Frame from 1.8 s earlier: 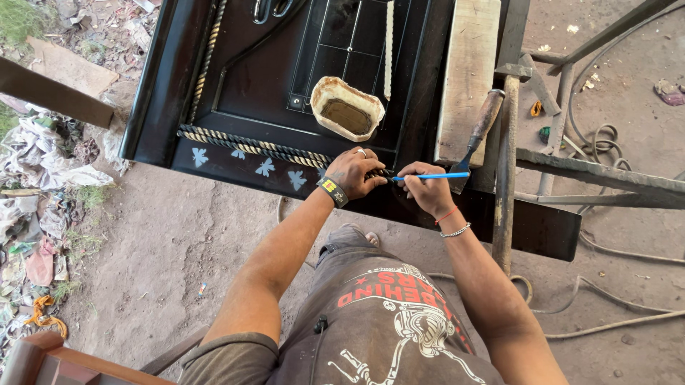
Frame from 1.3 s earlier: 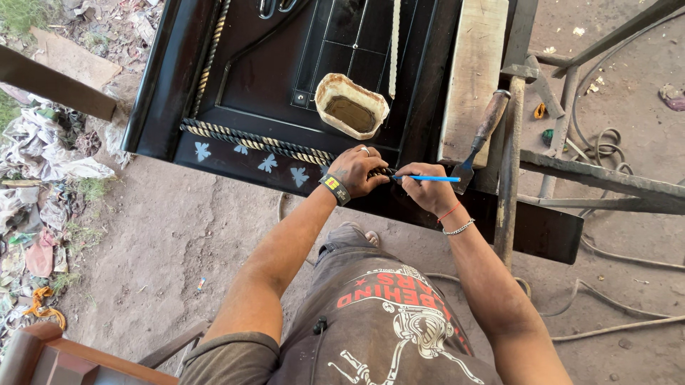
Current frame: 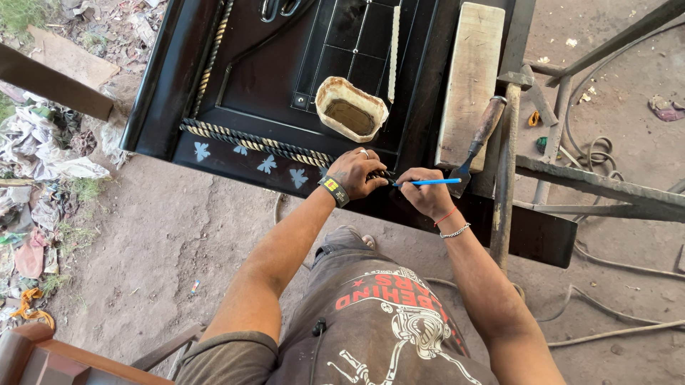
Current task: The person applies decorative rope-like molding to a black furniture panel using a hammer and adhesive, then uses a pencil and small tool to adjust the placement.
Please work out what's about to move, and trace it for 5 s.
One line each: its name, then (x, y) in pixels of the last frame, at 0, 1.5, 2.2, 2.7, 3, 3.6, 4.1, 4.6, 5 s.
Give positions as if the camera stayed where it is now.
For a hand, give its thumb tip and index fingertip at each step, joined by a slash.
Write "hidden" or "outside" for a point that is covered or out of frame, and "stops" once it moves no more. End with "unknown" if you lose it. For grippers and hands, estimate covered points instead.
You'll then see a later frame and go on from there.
blue pencil: (428, 182) (437, 176) outside hidden hidden hidden hidden hidden hidden
wooden-handled chisel: (477, 145) (477, 145) (477, 145) (477, 145) (477, 145) (471, 144) (481, 155) (551, 175) (548, 156)
black and gold rope molding strip: (302, 157) (303, 161) (302, 162) (300, 156) (287, 156) (294, 158) (297, 164) (337, 191) (365, 198)
left hand: (385, 184)/(382, 169) (384, 186)/(382, 172) (384, 186)/(381, 172) (383, 180)/(381, 167) (377, 178)/(374, 164) (382, 185)/(380, 170) (377, 194)/(378, 183) (414, 175)/(409, 173) (432, 165)/(427, 163)
right hand: (407, 184)/(399, 184) (415, 192)/(414, 196) (574, 223)/(564, 203) (569, 187)/(589, 164) (530, 184)/(544, 167) (444, 176)/(467, 154) (470, 181)/(471, 173) (505, 198)/(518, 192) (495, 161)/(505, 155)

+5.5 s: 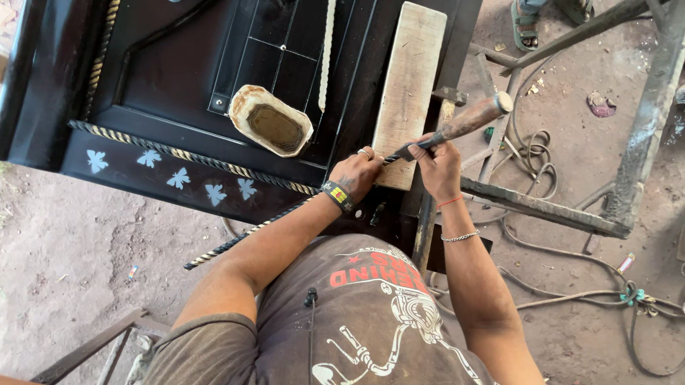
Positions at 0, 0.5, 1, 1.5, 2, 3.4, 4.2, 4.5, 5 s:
wooden-handled chisel: (449, 130) (437, 126) (429, 126) (425, 119) (421, 121) (416, 112) (417, 120) (422, 127) (422, 133)
wooden-handled hammer: (431, 184) (431, 184) (431, 184) (431, 184) (431, 184) (431, 184) (431, 184) (431, 184) (497, 207)
black and gold rope molding strip: (303, 203) (301, 204) (304, 205) (309, 198) hidden (350, 189) (352, 186) (346, 189) (336, 188)
left hand: (376, 168)/(379, 164) (377, 168)/(380, 162) (379, 171)/(378, 165) (399, 154)/(405, 137) (395, 152)/(397, 146) (405, 154)/(402, 148) (402, 155)/(397, 149) (403, 155)/(400, 153) (399, 156)/(405, 153)
right hand: (412, 144)/(416, 141) (403, 147)/(409, 143) (400, 148)/(406, 143) (401, 150)/(406, 142) (401, 147)/(409, 137) (364, 198)/(370, 172) (366, 198)/(372, 170) (412, 191)/(436, 177) (467, 239)/(483, 211)

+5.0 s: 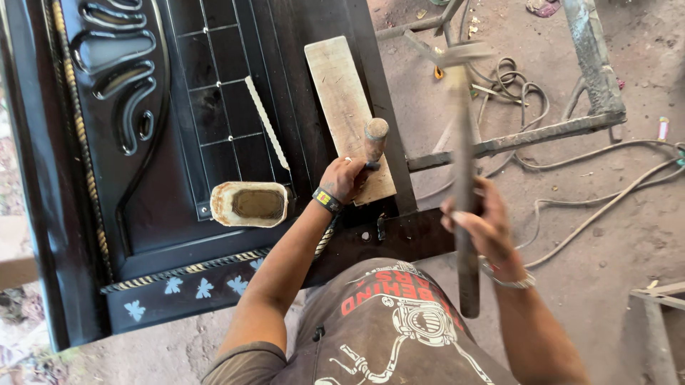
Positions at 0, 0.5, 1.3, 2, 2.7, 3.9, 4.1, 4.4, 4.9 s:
wooden-handled chisel: (375, 144) (382, 155) (381, 138) (363, 100) (293, 74) (375, 144) (377, 148) (386, 158) (391, 160)
wooden-handled hammer: (464, 176) (525, 200) (498, 197) (435, 237) (440, 242) (439, 242) (468, 240) (608, 248) (632, 306)
left hand: (368, 173)/(371, 167) (368, 177)/(370, 171) (367, 171)/(369, 166) (361, 151)/(361, 142) (328, 130)/(335, 112) (382, 165)/(366, 165) (381, 168)/(371, 163) (380, 169)/(370, 168) (381, 171)/(373, 170)
right hand: (459, 215)/(459, 183) (528, 247)/(531, 226) (492, 228)/(507, 227) (428, 234)/(432, 245) (435, 247)/(434, 254) (435, 252)/(436, 260) (465, 246)/(467, 250) (552, 263)/(542, 261) (556, 274)/(556, 259)

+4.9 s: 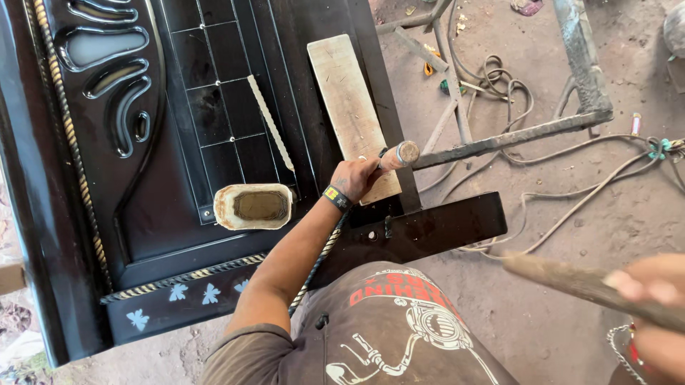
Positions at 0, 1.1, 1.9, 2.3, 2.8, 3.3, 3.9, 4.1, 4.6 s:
wooden-handled chisel: (392, 160) (381, 148) (392, 162) (396, 159) (398, 163) (341, 114) (352, 105) (347, 107) (347, 107)
wooden-handled hammer: (642, 302) (502, 242) (614, 240) (551, 216) (543, 239) (541, 246) (470, 252) (469, 237) (428, 205)
black and gold rope molding strip: (332, 240) (332, 246) (332, 246) (335, 246) (339, 276) stops
left hand: (382, 172)/(373, 171) (381, 168)/(371, 168) (382, 173)/(377, 168) (382, 173)/(376, 168) (377, 172)/(379, 168) (374, 137)/(369, 138) (374, 133)/(352, 145) (362, 142)/(342, 159) (253, 365)/(259, 380)
right hand: (568, 273)/(566, 258) (497, 266)/(492, 258) (550, 265)/(546, 262) (533, 253)/(548, 240) (535, 252)/(556, 244) (530, 261)/(528, 256) (444, 250)/(459, 235) (440, 239)/(455, 222) (431, 222)/(439, 202)

